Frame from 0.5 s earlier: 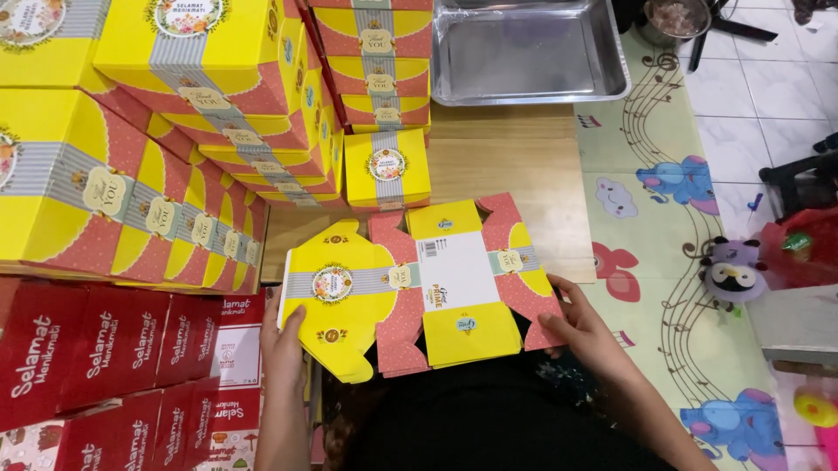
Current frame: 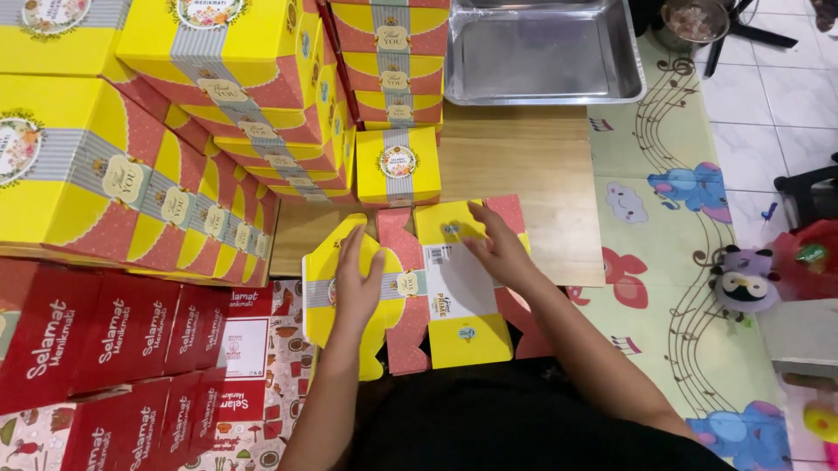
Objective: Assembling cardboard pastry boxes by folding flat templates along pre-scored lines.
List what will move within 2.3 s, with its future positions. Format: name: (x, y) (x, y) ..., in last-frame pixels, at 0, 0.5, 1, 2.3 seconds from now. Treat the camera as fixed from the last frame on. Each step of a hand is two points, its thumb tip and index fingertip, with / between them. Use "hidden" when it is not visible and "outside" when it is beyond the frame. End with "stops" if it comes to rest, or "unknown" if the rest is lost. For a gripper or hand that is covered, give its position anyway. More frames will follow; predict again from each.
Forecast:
left hand: (380, 248)/(364, 224) (405, 224)/(365, 199) stops
right hand: (465, 240)/(471, 206) (428, 230)/(441, 188) (447, 187)/(452, 162) (439, 123)/(439, 108)

